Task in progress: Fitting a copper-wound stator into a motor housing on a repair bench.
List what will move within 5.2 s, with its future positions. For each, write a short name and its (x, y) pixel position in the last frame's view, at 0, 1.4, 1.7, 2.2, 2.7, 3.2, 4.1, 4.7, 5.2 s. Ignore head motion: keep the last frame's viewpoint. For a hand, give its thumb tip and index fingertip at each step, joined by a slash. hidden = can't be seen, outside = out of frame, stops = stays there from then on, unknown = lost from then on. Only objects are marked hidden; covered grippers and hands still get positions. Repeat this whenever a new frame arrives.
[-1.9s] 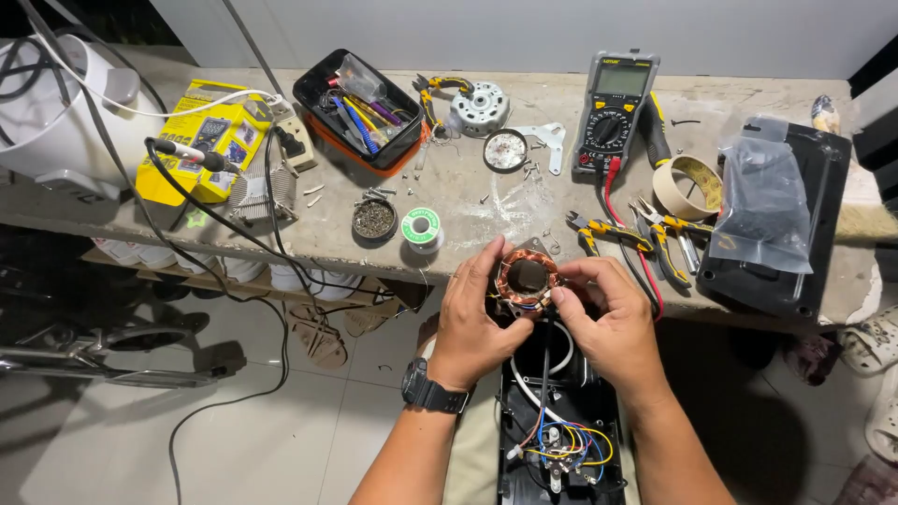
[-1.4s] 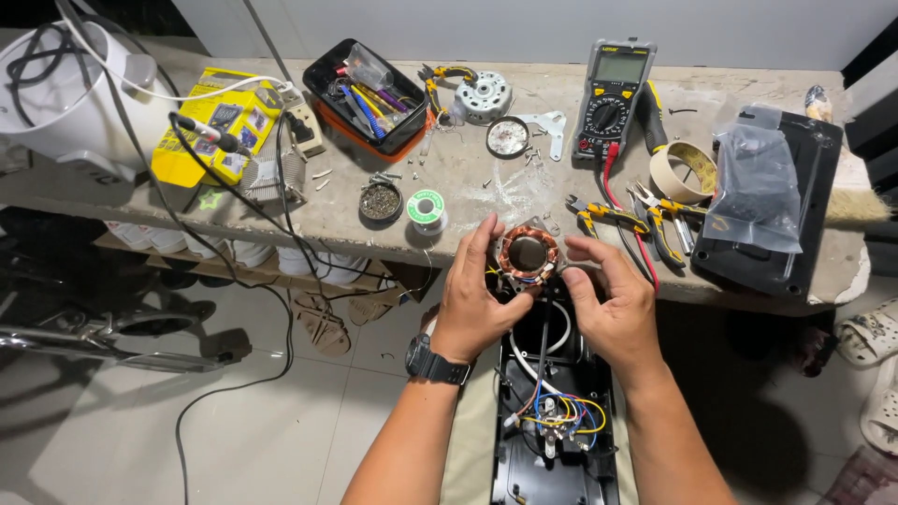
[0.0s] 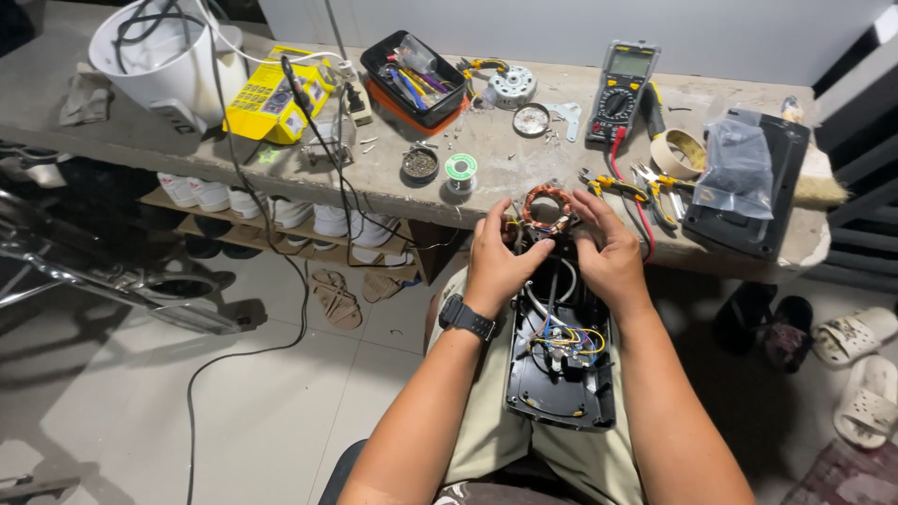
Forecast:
copper-wound stator: (547, 212) (496, 219) (489, 228) (493, 252) (509, 261) (494, 216) (551, 191) (621, 173) (628, 240)
black plastic fan base: (561, 344) (598, 399) (644, 425) (680, 433) (687, 432) (607, 408) (547, 414) (528, 320) (537, 317)
silver motor housing with rotor: hidden (533, 294) (544, 307) (562, 308) (567, 277) (539, 256) (554, 254) hidden hidden
left hand: (550, 246)/(507, 200) (507, 221)/(494, 231) (484, 228)/(487, 246) (480, 247)/(496, 257) (482, 238)/(515, 251) (466, 209)/(500, 210) (528, 191)/(544, 193) (600, 185)/(595, 171) (626, 262)/(611, 218)
right hand: (578, 232)/(575, 189) (620, 303)/(623, 278) (659, 313)/(656, 287) (707, 319)/(699, 288) (737, 326)/(731, 288) (660, 337)/(669, 290) (591, 411)/(606, 365) (556, 397)/(558, 374) (554, 392)/(570, 350)

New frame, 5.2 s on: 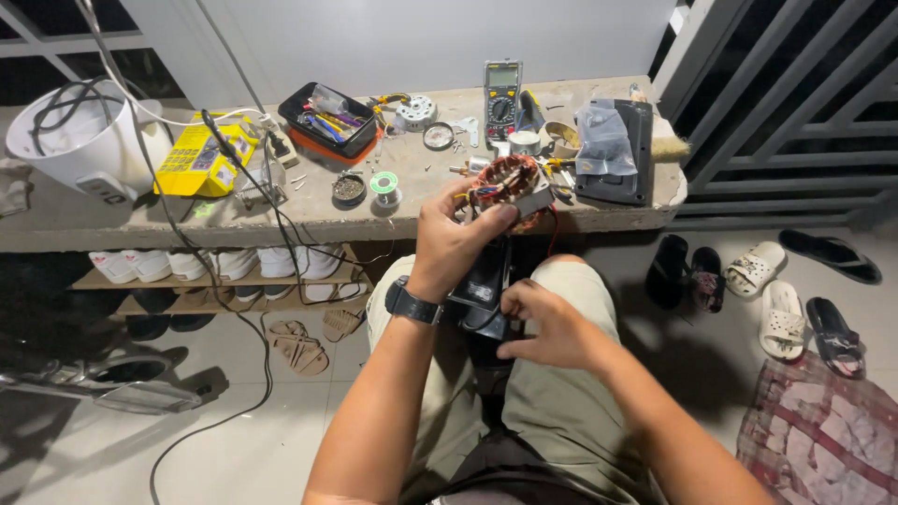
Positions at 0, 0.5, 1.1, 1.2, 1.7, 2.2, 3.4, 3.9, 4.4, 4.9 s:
copper-wound stator: (512, 192) (604, 232) (622, 235) (625, 235) (623, 226) (623, 226) (569, 278) (568, 261) (546, 246) (539, 237)
silver motor housing with rotor: hidden (563, 191) (571, 194) (572, 194) (563, 197) (564, 195) (538, 201) (461, 180) (451, 198) (453, 200)
left hand: (513, 208)/(497, 180) (613, 263)/(570, 219) (606, 265)/(592, 206) (591, 244)/(587, 200) (505, 119)/(518, 123) (556, 189)/(568, 168) (526, 207)/(536, 173) (454, 194)/(439, 167) (455, 211)/(427, 190) (457, 214)/(435, 187)
right hand: (502, 351)/(506, 310) (635, 259)/(615, 201) (665, 229)/(615, 194) (668, 223)/(615, 192) (665, 218)/(609, 190) (680, 224)/(619, 191) (600, 285)/(573, 233) (621, 247)/(563, 221) (584, 216)/(542, 212) (569, 220)/(545, 211)

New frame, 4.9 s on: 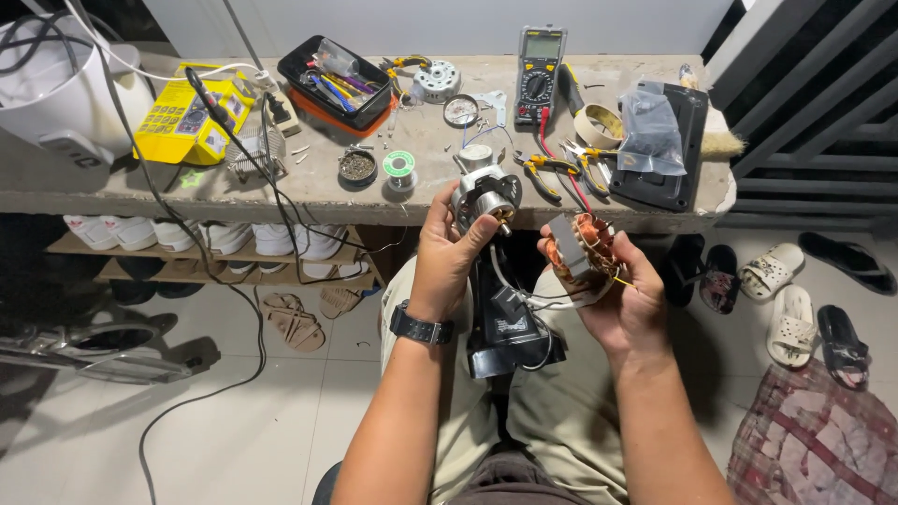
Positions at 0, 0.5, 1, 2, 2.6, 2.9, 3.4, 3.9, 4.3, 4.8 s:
copper-wound stator: (581, 248) (557, 288) (539, 271) (573, 217) (552, 215) (546, 227) (561, 241) (566, 237) (565, 246) (558, 250)
left hand: (490, 215)/(464, 180) (454, 213)/(452, 174) (464, 231)/(452, 203) (490, 285)/(457, 202) (502, 245)/(477, 247) (483, 232)/(465, 238) (495, 231)/(465, 219) (496, 228)/(447, 180) (490, 225)/(448, 184) (490, 217)/(463, 190)
right hand: (619, 233)/(591, 219) (548, 301)/(539, 242) (531, 274)/(524, 207) (615, 207)/(578, 193) (604, 211)/(576, 180) (582, 229)/(561, 197) (579, 270)/(582, 218) (530, 263)/(595, 227) (507, 277)/(587, 208) (507, 271)/(598, 219)

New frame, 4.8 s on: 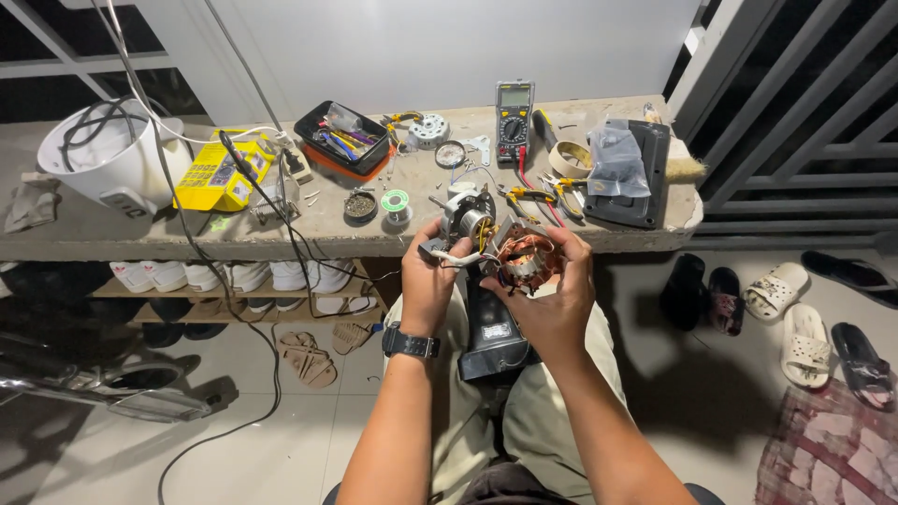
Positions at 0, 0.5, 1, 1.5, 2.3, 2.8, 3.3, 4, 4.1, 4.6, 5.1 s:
copper-wound stator: (525, 258) (521, 243) (516, 239) (497, 235) (484, 234) (484, 230) (505, 247) (493, 246) (491, 243) (470, 255) (474, 247)
silver motor housing with rotor: (470, 216) (469, 215) (472, 214) (468, 211) (464, 214) (461, 216) (480, 241) (469, 244) (467, 240) (450, 237) (468, 223)
left hand: (470, 237)/(447, 216) (471, 242)/(447, 216) (473, 252)/(449, 219) (467, 255)/(448, 217) (463, 260)/(446, 221) (454, 258)/(445, 222) (505, 274)/(464, 239) (493, 275)/(455, 230) (492, 272)/(452, 225) (463, 272)/(436, 227) (453, 247)/(447, 211)
right hand: (483, 279)/(556, 229) (478, 269)/(540, 215) (491, 265)/(544, 223) (473, 257)/(518, 216) (462, 261)/(507, 220) (457, 258)/(497, 214) (485, 280)/(519, 236) (481, 284)/(519, 223) (482, 278)/(516, 222) (507, 259)/(500, 212) (506, 249)/(499, 213)

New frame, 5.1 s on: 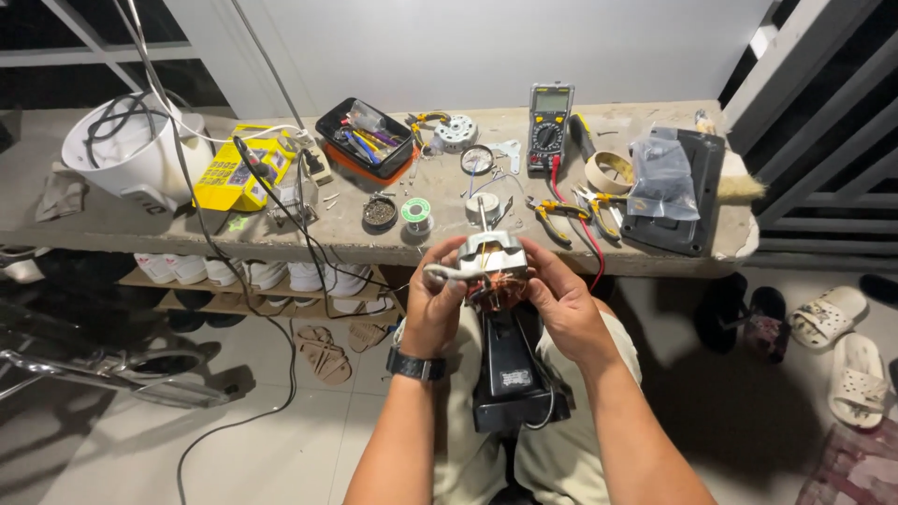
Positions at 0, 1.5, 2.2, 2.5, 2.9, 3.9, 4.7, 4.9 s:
copper-wound stator: (494, 275) (507, 249) (511, 251) (510, 251) (504, 254) stops
silver motor housing with rotor: (488, 248) (500, 222) (503, 224) (504, 222) (498, 225) stops
left hand: (470, 278)/(467, 234) (468, 277)/(459, 276) (455, 281)/(456, 274) (475, 305)/(475, 293) (446, 276)/(447, 263) (454, 260)/(453, 249) (466, 274)/(465, 262) (473, 278)/(471, 269)
right hand: (528, 278)/(523, 237) (531, 256)/(536, 223) (531, 260)/(538, 224) (532, 260)/(539, 225) (529, 263)/(535, 227) stops

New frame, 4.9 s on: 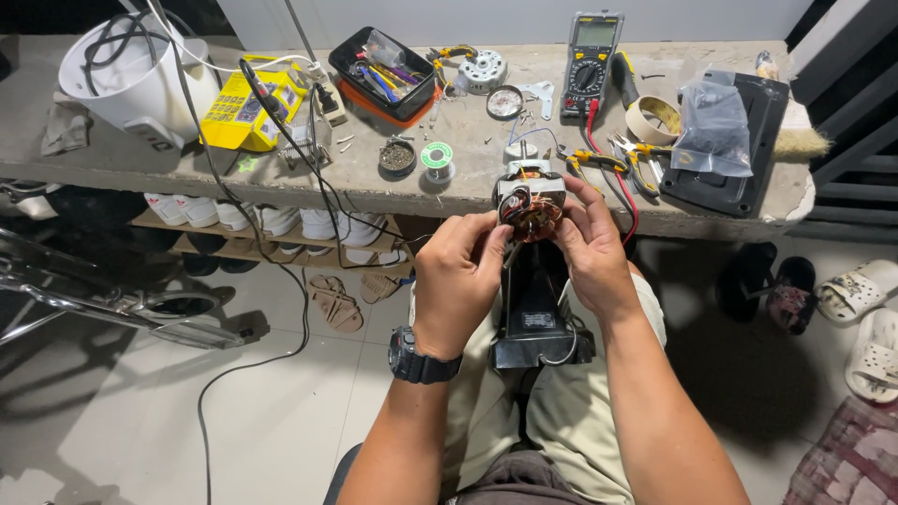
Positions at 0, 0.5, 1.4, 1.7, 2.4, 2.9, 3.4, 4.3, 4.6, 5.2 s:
copper-wound stator: (530, 206) (527, 207) (527, 210) (529, 213) (529, 208) (535, 204) (542, 206) (550, 224) (552, 228) (589, 232)
left hand: (505, 226)/(502, 217) (484, 216)/(484, 199) (420, 202)/(457, 184) (447, 204)/(496, 183) (449, 203)/(493, 180) (455, 203)/(495, 184) (463, 209)/(501, 195) (460, 217)/(493, 196) (457, 213)/(492, 191) (463, 210)/(496, 189)
right hand: (558, 218)/(567, 177) (556, 220)/(564, 178) (557, 220)/(565, 178) (559, 224)/(566, 181) (558, 217)/(564, 182) (558, 230)/(572, 190) (499, 245)/(578, 179) (516, 240)/(582, 202) (512, 243)/(584, 191) (558, 274)/(595, 187)

